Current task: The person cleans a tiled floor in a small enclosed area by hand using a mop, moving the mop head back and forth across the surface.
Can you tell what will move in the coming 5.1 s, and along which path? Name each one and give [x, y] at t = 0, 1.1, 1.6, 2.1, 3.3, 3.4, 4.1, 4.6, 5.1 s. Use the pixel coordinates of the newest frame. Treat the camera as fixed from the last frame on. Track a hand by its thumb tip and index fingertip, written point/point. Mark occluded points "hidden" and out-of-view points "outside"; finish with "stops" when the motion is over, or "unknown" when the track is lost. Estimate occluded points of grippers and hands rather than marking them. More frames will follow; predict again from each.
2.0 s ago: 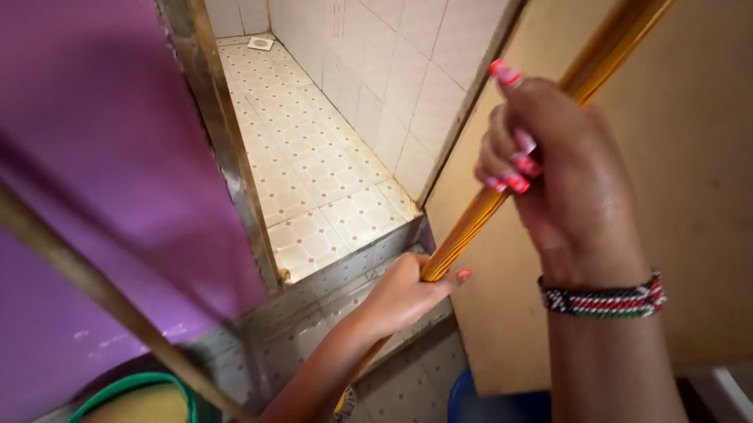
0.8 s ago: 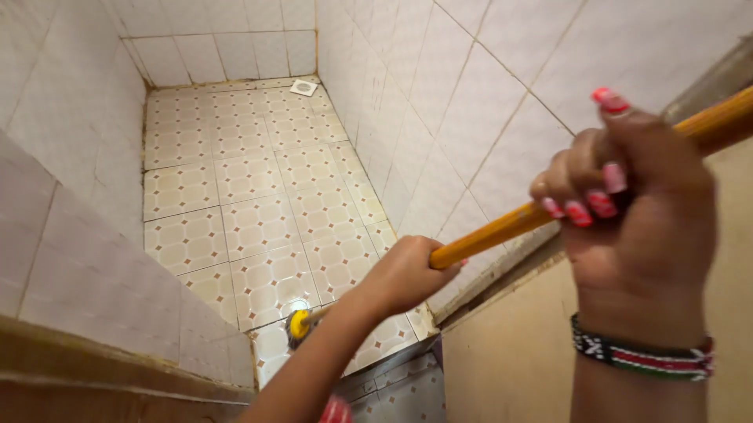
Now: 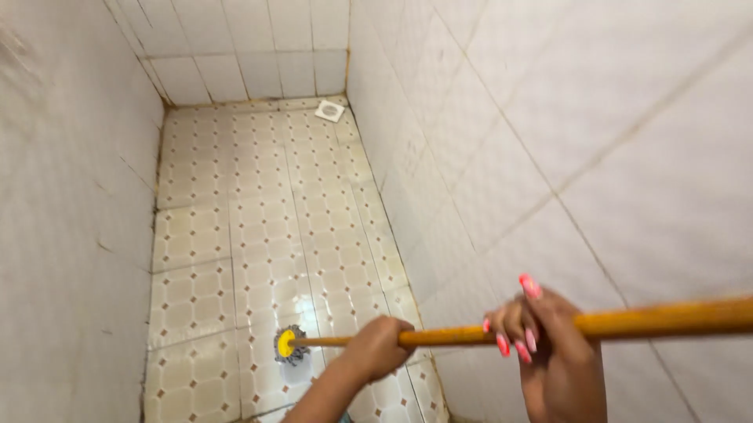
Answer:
string mop with wooden handle: [421, 338] [340, 99] [335, 45] [325, 10] outside outside outside outside outside
left hand: [412, 343]/[412, 345] [328, 146]/[325, 151] [325, 94]/[324, 99] [320, 52]/[321, 57] [332, 4]/[330, 1] outside outside outside [374, 12]/[373, 14]
right hand: [538, 283]/[542, 337] [410, 6]/[417, 31] outside outside outside outside outside outside outside

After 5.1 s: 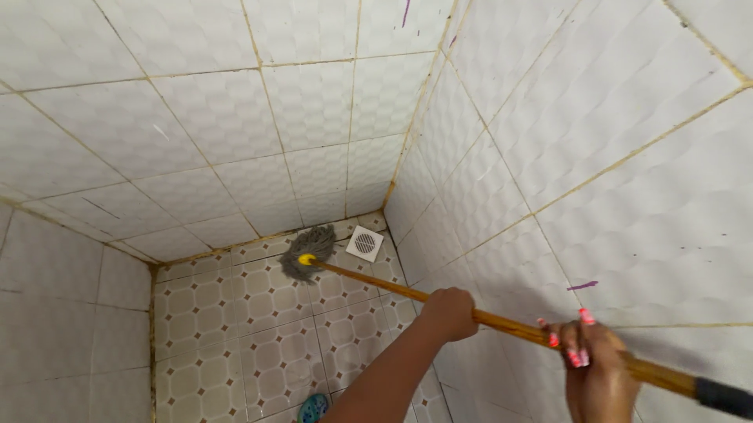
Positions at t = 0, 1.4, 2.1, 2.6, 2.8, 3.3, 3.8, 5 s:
string mop with wooden handle: [485, 318] [409, 298] [461, 313] [362, 313] [335, 308] [301, 322] [298, 341] [444, 284]
left hand: [471, 323]/[464, 318] [405, 270]/[400, 287] [459, 313]/[451, 315] [357, 313]/[355, 311] [333, 305]/[329, 307] [301, 323]/[298, 321] [303, 319]/[301, 333] [448, 290]/[444, 288]
right hand: [593, 320]/[591, 355] [439, 327]/[451, 342] [564, 295]/[568, 329] [426, 299]/[407, 331] [388, 288]/[372, 322] [346, 296]/[334, 332] [332, 315]/[348, 354] [508, 263]/[505, 301]

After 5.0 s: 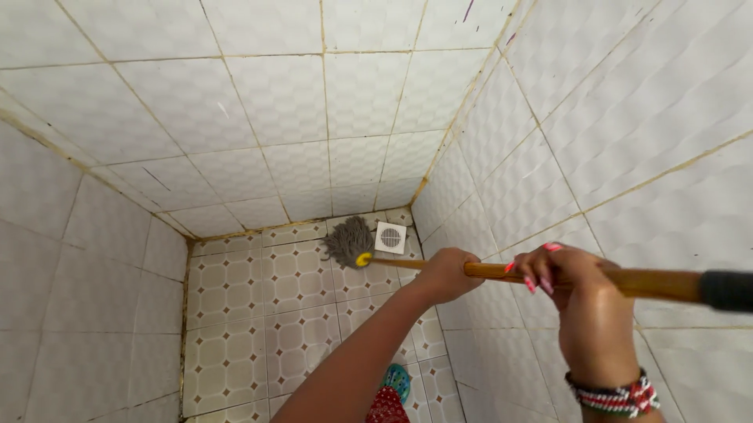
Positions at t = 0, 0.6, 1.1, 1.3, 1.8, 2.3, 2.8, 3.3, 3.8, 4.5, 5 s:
string mop with wooden handle: [482, 270] [470, 289] [383, 291] [363, 287] [374, 303] [455, 296] [512, 311] [487, 326] [376, 323] [336, 341] [391, 347]
left hand: [481, 281]/[476, 279] [468, 298]/[461, 296] [380, 292]/[378, 291] [361, 286]/[355, 289] [371, 285]/[365, 299] [453, 276]/[446, 291] [512, 312]/[503, 314] [478, 334]/[473, 328] [369, 324]/[367, 324] [334, 339]/[337, 335] [392, 332]/[391, 339]
right hand: [559, 249]/[552, 284] [568, 267]/[562, 292] [448, 274]/[442, 303] [418, 267]/[413, 294] [431, 280]/[434, 310] [530, 291]/[537, 326] [618, 303]/[603, 337] [595, 319]/[584, 345] [440, 312]/[429, 342] [387, 313]/[383, 345] [462, 326]/[461, 362]

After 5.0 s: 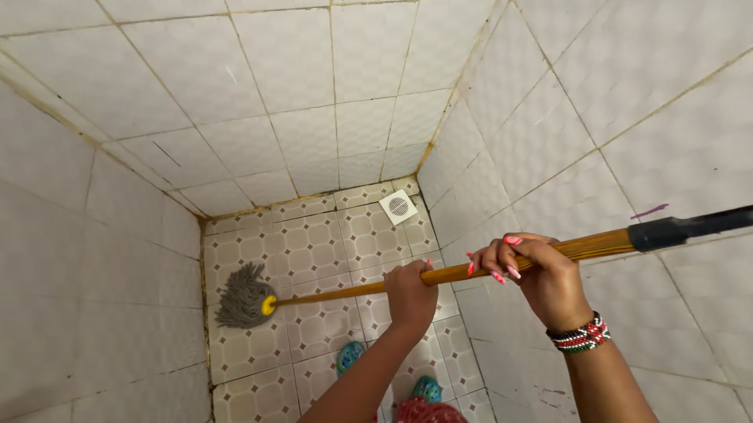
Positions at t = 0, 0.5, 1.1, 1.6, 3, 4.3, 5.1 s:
string mop with wooden handle: [438, 276] [549, 316] [732, 387] outside [448, 357] [663, 365] [693, 399]
left hand: [432, 270]/[431, 276] [521, 284]/[520, 304] [695, 358]/[692, 362] outside [426, 346]/[427, 347] [638, 337]/[631, 351] [663, 390]/[651, 394]
right hand: [518, 240]/[519, 273] [686, 316]/[689, 357] outside outside [522, 340]/[519, 368] outside outside

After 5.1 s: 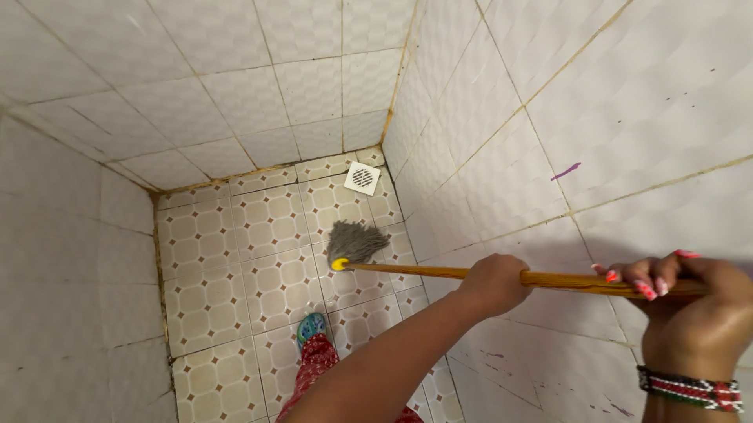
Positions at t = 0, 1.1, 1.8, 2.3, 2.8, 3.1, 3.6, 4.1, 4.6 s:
string mop with wooden handle: [535, 280] [335, 337] [240, 384] outside outside outside outside outside outside
left hand: [528, 285]/[520, 291] [338, 323]/[338, 324] [252, 357]/[253, 365] outside outside outside [426, 422]/outside outside outside
right hand: [696, 253]/[678, 281] [403, 320]/[398, 351] [284, 370]/[278, 404] outside outside outside outside outside outside

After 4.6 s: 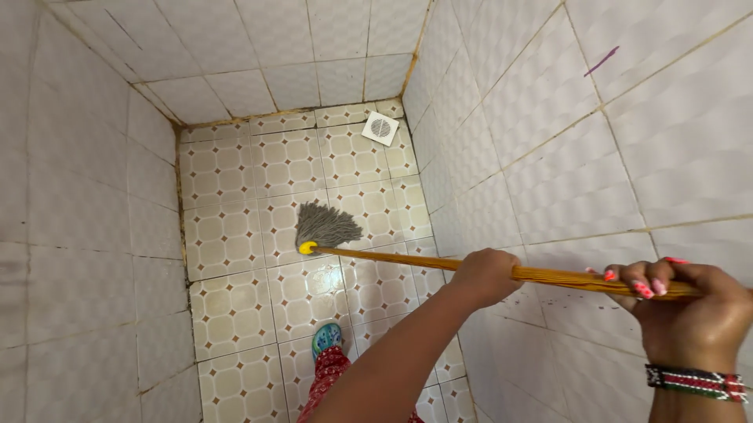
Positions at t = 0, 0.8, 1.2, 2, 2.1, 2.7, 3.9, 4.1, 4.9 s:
string mop with wooden handle: [527, 274] [402, 246] [412, 247] [525, 234] [541, 233] [590, 240] [585, 255] [571, 255] [432, 254]
left hand: [521, 281]/[511, 281] [395, 246]/[390, 250] [407, 250]/[402, 253] [518, 216]/[504, 235] [540, 216]/[519, 237] [589, 240]/[567, 245] [581, 267]/[568, 271] [564, 264]/[551, 271] [427, 261]/[419, 261]
right hand: [685, 260]/[671, 284] [481, 219]/[474, 244] [498, 208]/[491, 239] [673, 212]/[657, 255] [696, 218]/[677, 261] [724, 239]/[706, 270] outside/[742, 261] [751, 229]/[724, 255] [532, 232]/[519, 252]

